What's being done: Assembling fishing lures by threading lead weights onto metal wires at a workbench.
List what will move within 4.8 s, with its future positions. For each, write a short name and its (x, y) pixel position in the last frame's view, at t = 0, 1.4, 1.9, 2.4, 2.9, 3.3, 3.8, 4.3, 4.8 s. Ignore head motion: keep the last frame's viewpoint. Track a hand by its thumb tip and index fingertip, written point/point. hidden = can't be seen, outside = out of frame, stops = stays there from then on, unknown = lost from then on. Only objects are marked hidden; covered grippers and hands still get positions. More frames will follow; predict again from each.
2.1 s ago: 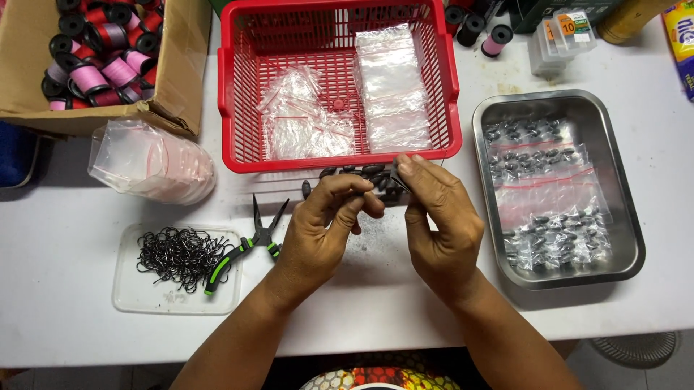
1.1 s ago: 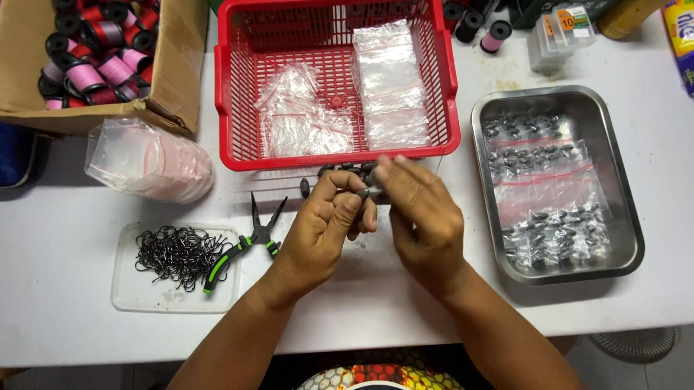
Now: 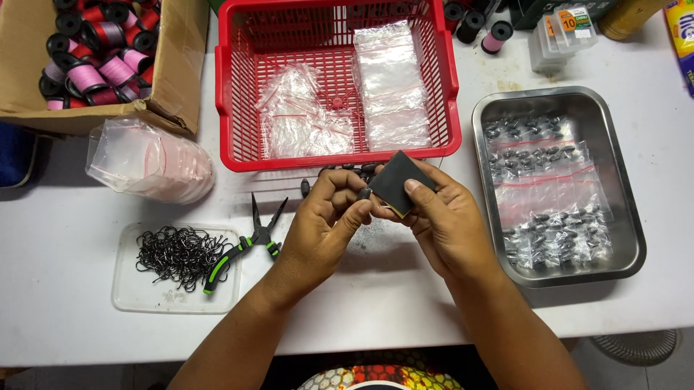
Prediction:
oval lead weight: (363, 194) (360, 196) (357, 190) (346, 182) (353, 181) (355, 183) (362, 188) stops
dark sandpaper square: (401, 183) (388, 183) (387, 179) (421, 167) (416, 173) (411, 177) (382, 180) (383, 180) (372, 192)
left hand: (367, 202)/(366, 187) (370, 199)/(367, 186) (359, 192)/(372, 180) (344, 187)/(348, 176) (348, 184)/(363, 169) (353, 186)/(355, 170) (358, 188)/(369, 180) (364, 193)/(367, 182) (364, 196)/(365, 183)
right hand: (406, 182)/(395, 159) (405, 195)/(388, 172) (401, 192)/(389, 168) (428, 174)/(427, 159) (425, 180)/(426, 164) (421, 182)/(419, 167) (396, 192)/(382, 165) (399, 190)/(384, 164) (389, 201)/(366, 188)

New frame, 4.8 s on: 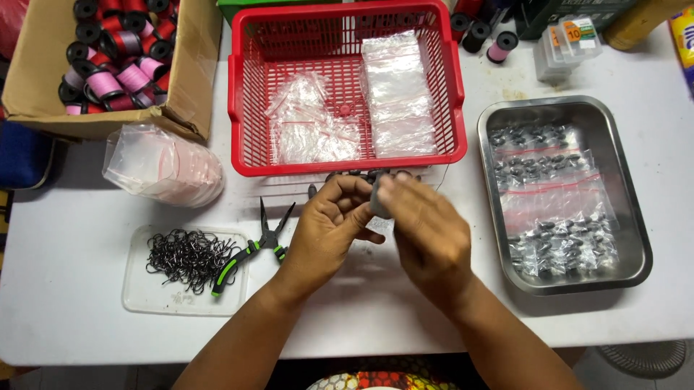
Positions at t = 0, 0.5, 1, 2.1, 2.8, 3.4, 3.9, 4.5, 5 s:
dark sandpaper square: (380, 198) (376, 198) (396, 185) (414, 179) (396, 183) (375, 198) (383, 190) (398, 179) (387, 189)
right hand: (396, 207)/(374, 194) (392, 207)/(371, 193) (414, 196)/(397, 176) (425, 189)/(414, 163) (410, 197)/(396, 173) (389, 206)/(371, 191) (401, 195)/(381, 178) (414, 191)/(400, 170) (402, 200)/(388, 178)

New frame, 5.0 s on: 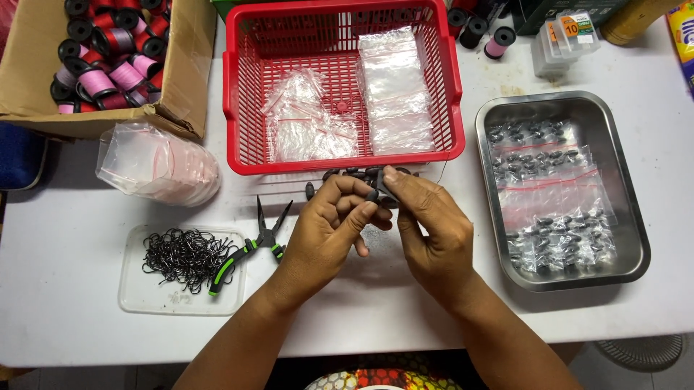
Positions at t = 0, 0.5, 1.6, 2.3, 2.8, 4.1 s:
dark sandpaper square: (385, 186) (368, 202) (390, 182) (377, 188) (400, 173) (435, 170)
left hand: (369, 203)/(373, 192) (373, 207)/(371, 196) (363, 196)/(379, 181) (363, 198)/(371, 191) (359, 196)/(380, 181) (367, 203)/(374, 176)
right hand: (400, 197)/(385, 176) (379, 214)/(359, 202) (405, 194)/(391, 172) (396, 197)/(375, 181) (415, 187)/(399, 166) (448, 178)/(444, 152)

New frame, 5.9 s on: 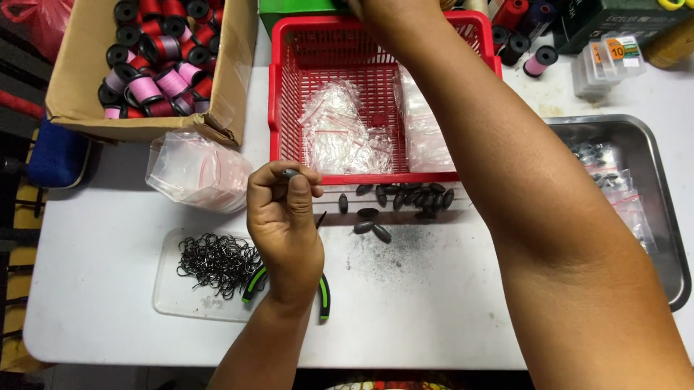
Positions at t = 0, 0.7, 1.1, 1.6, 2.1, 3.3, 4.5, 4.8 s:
oval lead weight: (290, 173) (287, 180) (290, 181) (292, 181) (370, 212) (431, 234) (372, 203) (377, 206)
small clear zip bag: hidden hidden hidden (341, 106) (446, 176) (462, 215) (578, 151) (504, 222)
left hand: (300, 176)/(295, 169) (293, 187)/(291, 177) (299, 186)/(296, 176) (300, 190)/(297, 179) (376, 220)/(372, 201) (438, 241)/(439, 226) (379, 208)/(376, 195) (384, 211)/(380, 198)

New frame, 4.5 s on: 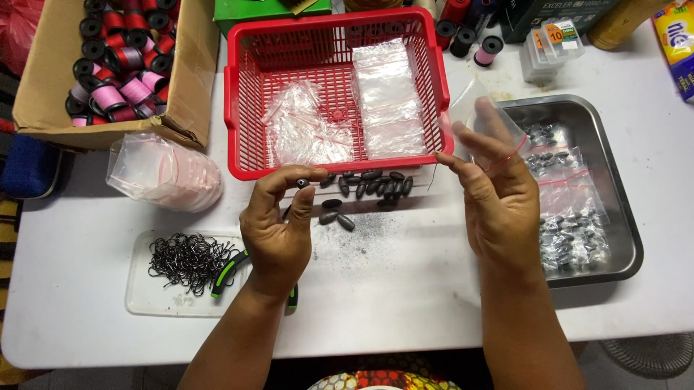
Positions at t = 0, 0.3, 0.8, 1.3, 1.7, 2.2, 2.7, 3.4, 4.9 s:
oval lead weight: (303, 183) (307, 186) (311, 186) (315, 186) (318, 185) (321, 179) (351, 167) hidden (362, 268)
small clear zip bag: (485, 121) (423, 192) (443, 159) (437, 169) (436, 173) (459, 145) (458, 106) (432, 152) hidden
left hand: (309, 188)/(306, 176) (313, 190)/(310, 178) (319, 192)/(315, 177) (322, 194)/(317, 178) (325, 194)/(322, 177) (328, 186)/(325, 174) (357, 176)/(359, 162) (401, 303)/(374, 169) (371, 199)/(383, 186)
right hand: (466, 163)/(461, 139) (447, 186)/(410, 197) (420, 194)/(416, 164) (429, 193)/(418, 176) (452, 190)/(419, 178) (454, 182)/(429, 159) (470, 150)/(429, 106) (442, 222)/(446, 113) (368, 270)/(364, 266)

